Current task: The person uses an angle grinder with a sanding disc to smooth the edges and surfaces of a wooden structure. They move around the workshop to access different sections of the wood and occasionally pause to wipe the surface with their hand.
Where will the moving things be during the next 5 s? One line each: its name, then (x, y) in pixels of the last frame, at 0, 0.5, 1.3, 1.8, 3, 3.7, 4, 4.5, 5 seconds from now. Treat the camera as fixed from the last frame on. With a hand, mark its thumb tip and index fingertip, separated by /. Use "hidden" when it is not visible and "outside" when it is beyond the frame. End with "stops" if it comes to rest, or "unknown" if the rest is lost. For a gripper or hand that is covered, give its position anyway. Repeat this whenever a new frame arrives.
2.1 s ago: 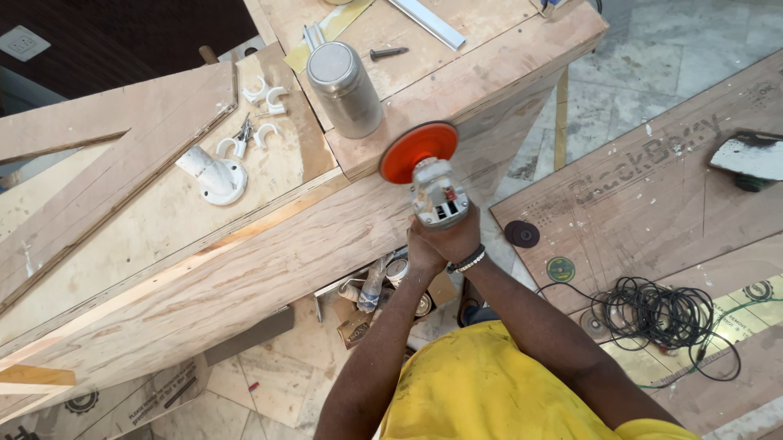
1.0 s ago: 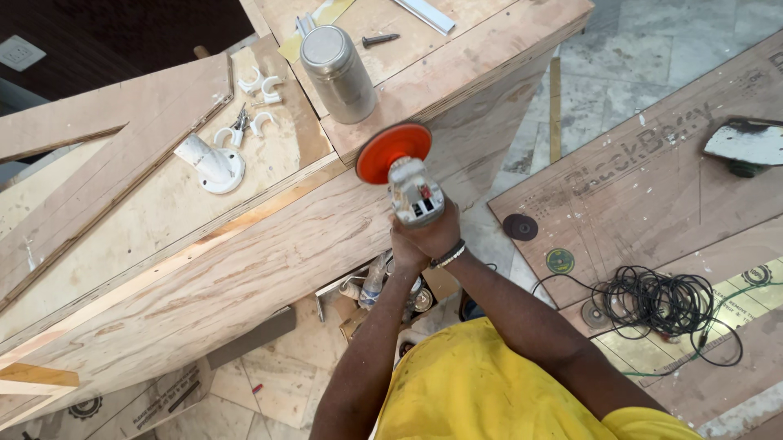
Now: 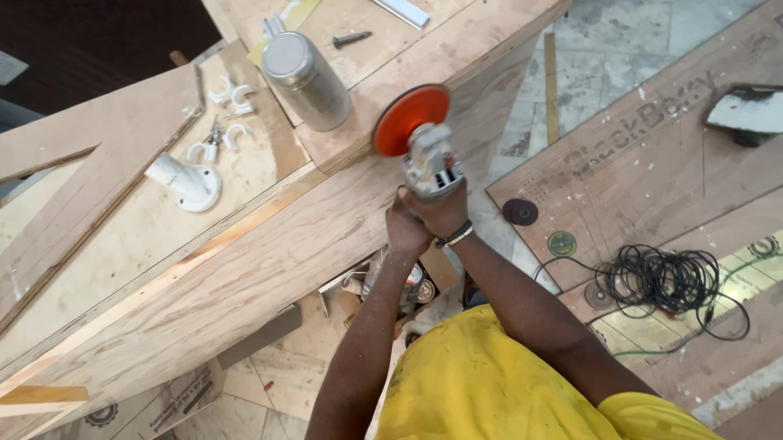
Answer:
angle grinder with orange sanding disc: (428, 156) (442, 143) (373, 185) (425, 159) (557, 189) outside outside outside outside
left hand: (444, 212)/(423, 189) (445, 211)/(413, 183) (399, 237)/(379, 219) (428, 229)/(402, 198) (526, 260)/(508, 219) (650, 174)/(633, 167) (762, 143)/(747, 141) outside outside
right hand: (399, 194)/(415, 168) (409, 176)/(417, 166) (350, 222)/(368, 201) (397, 190)/(415, 170) (533, 209)/(544, 188) outside outside outside outside

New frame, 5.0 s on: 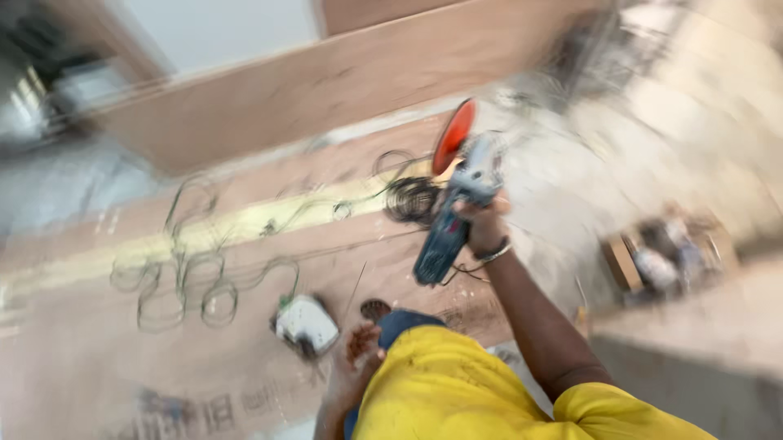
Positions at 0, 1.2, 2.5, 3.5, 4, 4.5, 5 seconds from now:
angle grinder with orange sanding disc: (465, 186) outside outside outside outside outside outside
left hand: (381, 348)/(369, 324) outside outside outside outside outside outside
right hand: (456, 206)/(452, 184) outside outside outside outside outside outside

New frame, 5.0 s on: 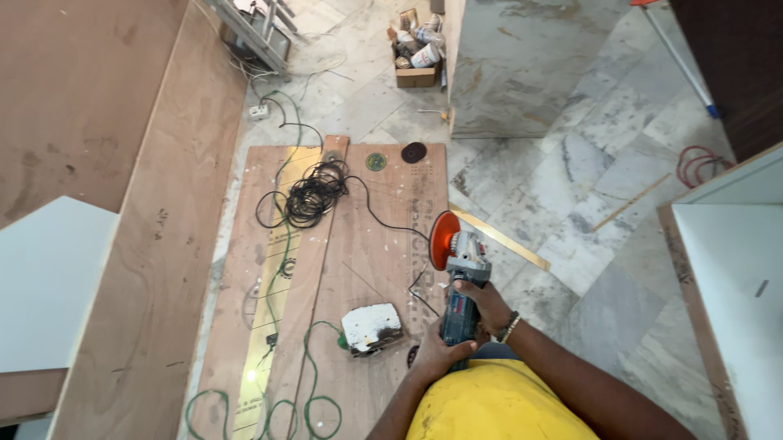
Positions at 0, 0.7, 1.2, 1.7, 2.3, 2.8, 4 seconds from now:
angle grinder with orange sanding disc: (464, 270) (462, 225) (481, 169) (472, 134) (391, 77) (329, 61) outside
left hand: (475, 345)/(466, 324) (469, 286)/(454, 275) (500, 212)/(481, 214) (497, 176)/(477, 178) (400, 112)/(381, 106) (346, 90)/(331, 91) outside
right hand: (459, 284)/(455, 278) (454, 236)/(449, 237) (477, 177)/(473, 182) (472, 150)/(464, 152) (390, 91)/(389, 97) (327, 75)/(331, 75) outside

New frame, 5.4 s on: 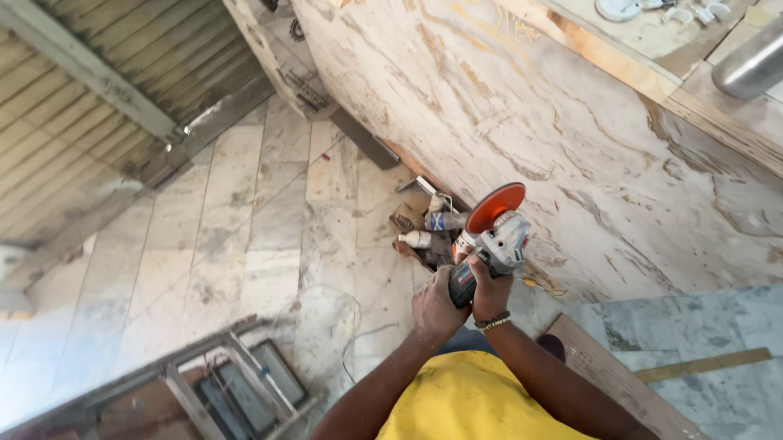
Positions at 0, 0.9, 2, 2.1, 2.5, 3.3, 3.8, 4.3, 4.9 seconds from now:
angle grinder with orange sanding disc: (493, 242) (484, 161) (500, 113) (506, 115) (517, 123) (538, 138) (545, 142) (565, 148) (519, 164)
left hand: (471, 302)/(453, 274) (439, 188)/(456, 158) (478, 150)/(490, 137) (481, 152)/(494, 134) (495, 149)/(507, 127) (505, 167)/(516, 145) (509, 170)/(521, 148) (521, 178)/(535, 150) (494, 196)/(505, 183)
right hand: (473, 261)/(478, 251) (444, 146)/(473, 147) (458, 101)/(481, 107) (463, 102)/(484, 106) (474, 116)/(502, 114) (492, 125)/(527, 131) (499, 129)/(532, 136) (519, 129)/(548, 136) (482, 153)/(516, 149)

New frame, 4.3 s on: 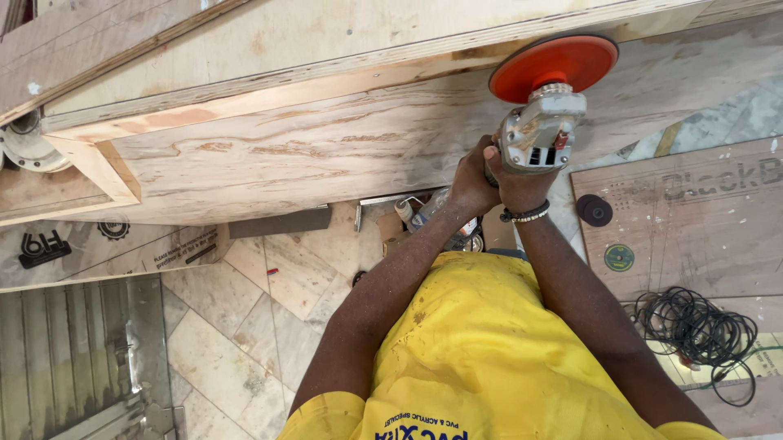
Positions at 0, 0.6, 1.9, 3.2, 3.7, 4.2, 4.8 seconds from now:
angle grinder with orange sanding disc: (542, 121) (493, 160) (497, 128) (562, 118) (599, 106) (719, 97) (457, 123)
left hand: (524, 183)/(503, 142) (498, 206)/(490, 180) (489, 177)/(478, 149) (545, 180)/(529, 141) (578, 169)/(560, 129) (643, 176)/(625, 128) (481, 188)/(458, 156)
right hand: (482, 150)/(514, 127) (457, 192)/(486, 159) (448, 169)/(479, 145) (502, 153)/(546, 127) (538, 142)/(569, 119) (645, 127)/(694, 100) (453, 170)/(479, 126)

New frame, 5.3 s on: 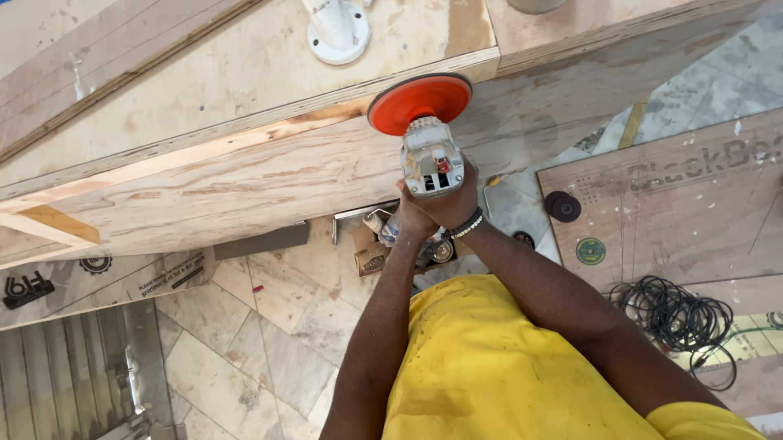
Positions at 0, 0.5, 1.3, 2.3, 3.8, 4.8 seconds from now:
angle grinder with orange sanding disc: (429, 148) (462, 138) (537, 120) (634, 91) (547, 132) (634, 104)
left hand: (450, 199)/(445, 176) (469, 186)/(464, 169) (532, 180)/(511, 148) (610, 164)/(589, 124) (558, 200)/(545, 178) (643, 151)/(619, 113)
right hand: (401, 187)/(422, 157) (428, 179)/(456, 152) (487, 159)/(514, 140) (585, 123)/(605, 106) (525, 180)/(537, 156) (596, 142)/(614, 115)

